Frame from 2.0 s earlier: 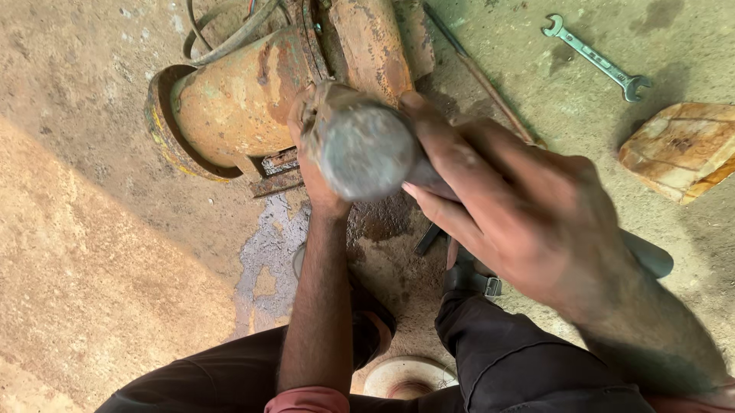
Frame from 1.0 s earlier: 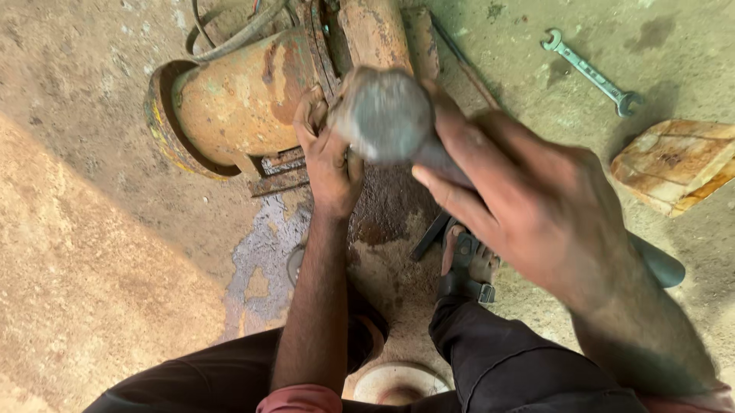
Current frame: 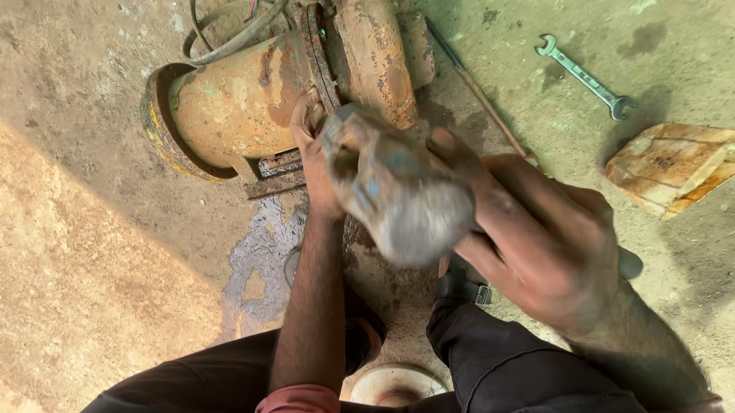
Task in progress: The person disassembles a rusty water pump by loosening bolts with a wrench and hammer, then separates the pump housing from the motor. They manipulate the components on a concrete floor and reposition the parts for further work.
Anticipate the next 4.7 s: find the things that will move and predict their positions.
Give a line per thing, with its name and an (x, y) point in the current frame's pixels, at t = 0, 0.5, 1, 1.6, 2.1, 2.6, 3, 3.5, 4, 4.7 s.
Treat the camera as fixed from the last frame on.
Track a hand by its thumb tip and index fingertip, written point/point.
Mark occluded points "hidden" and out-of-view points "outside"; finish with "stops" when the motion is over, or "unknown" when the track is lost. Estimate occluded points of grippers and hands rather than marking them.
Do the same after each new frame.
short sledge hammer: (425, 206) (489, 162) (522, 166) (411, 46) (372, 116) (391, 134) (402, 172) (390, 242) (397, 230) (471, 217)
small steel wrench: hidden (331, 144) (328, 149) (330, 156) (328, 174) (331, 197) (343, 150) (339, 187) (339, 172) (343, 147)
left hand: (373, 138)/(365, 124) (343, 146)/(343, 126) (350, 150)/(339, 131) (359, 146)/(357, 142) (354, 154)/(350, 149) (345, 174)/(342, 174) (357, 196)/(338, 168) (342, 195)/(341, 166) (350, 200)/(352, 186) (346, 189)/(361, 166)
right hand: (422, 213)/(442, 151) (462, 184)/(481, 154) (491, 186)/(504, 171) (401, 109)/(413, 74) (386, 132)/(393, 98) (402, 139)/(398, 115) (412, 179)/(389, 148) (407, 246)/(389, 215) (413, 242)/(394, 211) (467, 230)/(478, 204)

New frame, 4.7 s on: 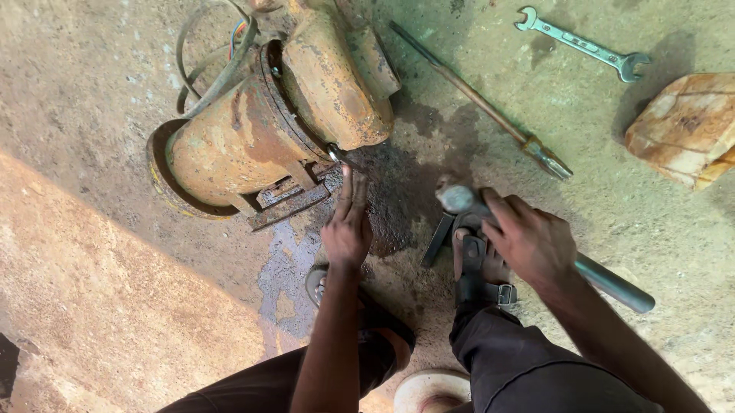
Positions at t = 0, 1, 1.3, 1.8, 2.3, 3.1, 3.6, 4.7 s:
short sledge hammer: (480, 213) (559, 224) (560, 225) (572, 216) (563, 221) stops
small steel wrench: (343, 162) (345, 156) (340, 176) (353, 172) (351, 168) (348, 177) (352, 169) (359, 162)
rusty water pump: (264, 120) (264, 120) (264, 120) (264, 120) (264, 120) (277, 118) stops
left hand: (355, 202)/(364, 177) (365, 158)/(379, 173) (357, 206)/(370, 227) (390, 197)/(387, 213) (185, 90)/(170, 111) (233, 185)/(177, 130) (230, 189)/(181, 131) (190, 172)/(184, 145)
right hand: (483, 225)/(491, 197) (547, 234)/(565, 215) (548, 234)/(564, 215) (557, 226)/(577, 220) (373, 201)/(383, 166) (328, 175)/(344, 176) (336, 186)/(354, 184) (347, 180)/(374, 198)

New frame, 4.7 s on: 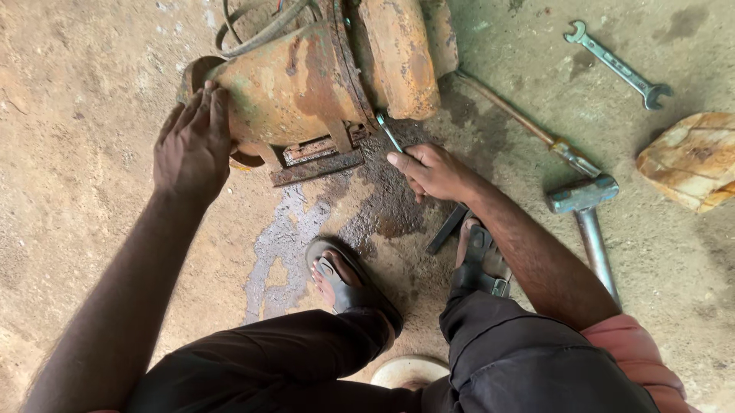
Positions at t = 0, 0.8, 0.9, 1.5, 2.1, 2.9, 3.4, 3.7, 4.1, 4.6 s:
small steel wrench: (393, 138) (411, 132) (411, 130) (407, 123) (391, 145) (408, 130) (380, 148) (417, 135) (412, 138) outside
left hand: (217, 115)/(215, 87) (237, 133)/(225, 89) (238, 134)/(226, 88) (226, 122)/(223, 85) (248, 146)/(226, 91) (227, 128)/(223, 87) (246, 139)/(225, 83) (230, 130)/(226, 86) (250, 140)/(227, 83) (227, 100)/(216, 67)
right hand: (379, 152)/(400, 175) (410, 154)/(432, 172) (409, 151)/(424, 167) (398, 120)/(428, 118) (365, 163)/(379, 164) (416, 154)/(424, 148) (346, 181)/(363, 169) (423, 149)/(423, 134) (408, 177)/(420, 169) (453, 228)/(443, 206)

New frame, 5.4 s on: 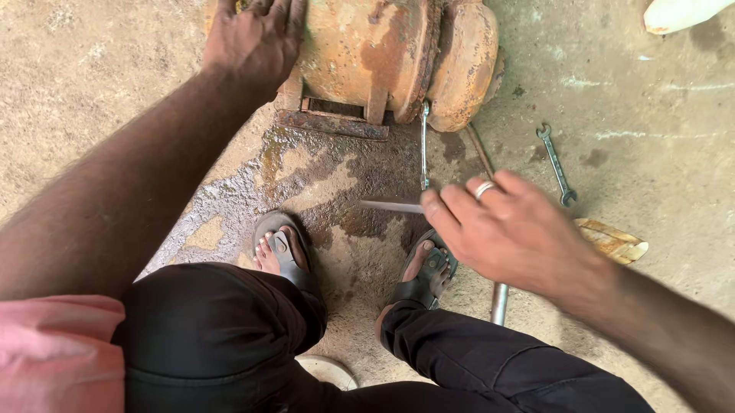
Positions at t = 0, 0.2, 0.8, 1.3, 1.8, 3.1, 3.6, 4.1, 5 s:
small steel wrench: (424, 147) (424, 147) (424, 147) (424, 147) (424, 147) (424, 147) outside (712, 136) (510, 90)
rusty water pump: (373, 52) (369, 53) (364, 53) (352, 51) (356, 55) (339, 52) (322, 54) (305, 56) (376, 59)
flat dark metal bar: (396, 206) (398, 205) (445, 232) (478, 222) stops
left hand: (261, 37)/outside (270, 37)/outside (282, 55)/outside (264, 51)/outside (270, 33)/outside (270, 113)/(282, 40) unknown
right hand: (462, 216)/(447, 198) (461, 179)/(462, 165) (468, 239)/(467, 227) (469, 166)/(479, 145) (403, 121)/(414, 107) (626, 130)/(662, 129) (638, 147)/(685, 156) (636, 157)/(657, 164) (518, 109)/(526, 130)

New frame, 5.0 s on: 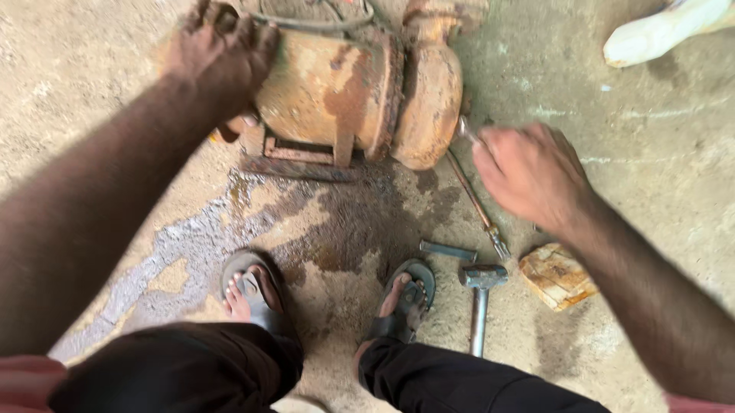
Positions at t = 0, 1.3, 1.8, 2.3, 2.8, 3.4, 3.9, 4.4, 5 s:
small steel wrench: (472, 137) (389, 176) (388, 200) (409, 160) (374, 195) (339, 208) (344, 216) (442, 146) (421, 136)
left hand: (276, 44)/(262, 4) (241, 114)/(277, 16) (243, 119)/(267, 18) (241, 122)/(270, 19) (243, 129)/(266, 19) (238, 122)/(267, 16) (246, 126)/(267, 16) (272, 112)/(275, 6) (295, 132)/(273, 13)
right hand: (484, 147)/(494, 166) (379, 193)/(382, 202) (386, 216)/(394, 223) (416, 162)/(414, 158) (370, 223)/(373, 233) (336, 215)/(342, 193) (342, 220)/(346, 210) (451, 145)/(449, 145) (428, 131)/(431, 130)

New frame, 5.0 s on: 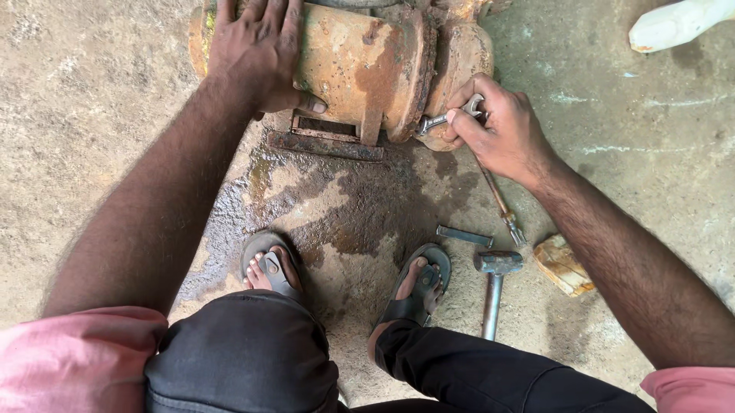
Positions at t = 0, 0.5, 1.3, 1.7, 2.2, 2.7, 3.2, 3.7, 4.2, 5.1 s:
small steel wrench: (449, 117) (445, 118) (411, 169) (457, 123) (427, 153) (423, 148) (414, 149) (419, 157) (434, 163) (435, 149)
rusty water pump: (356, 71) (355, 71) (354, 69) (353, 66) (355, 70) (355, 71) (353, 70) (358, 72) (368, 73) (386, 75)
right hand: (454, 113)/(457, 112) (451, 115)/(454, 115) (424, 195)/(405, 175) (465, 113)/(460, 120) (411, 164)/(412, 171) (431, 196)/(410, 166) (426, 189)/(413, 172) (425, 192)/(411, 153) (426, 205)/(409, 167) (419, 183)/(412, 165)

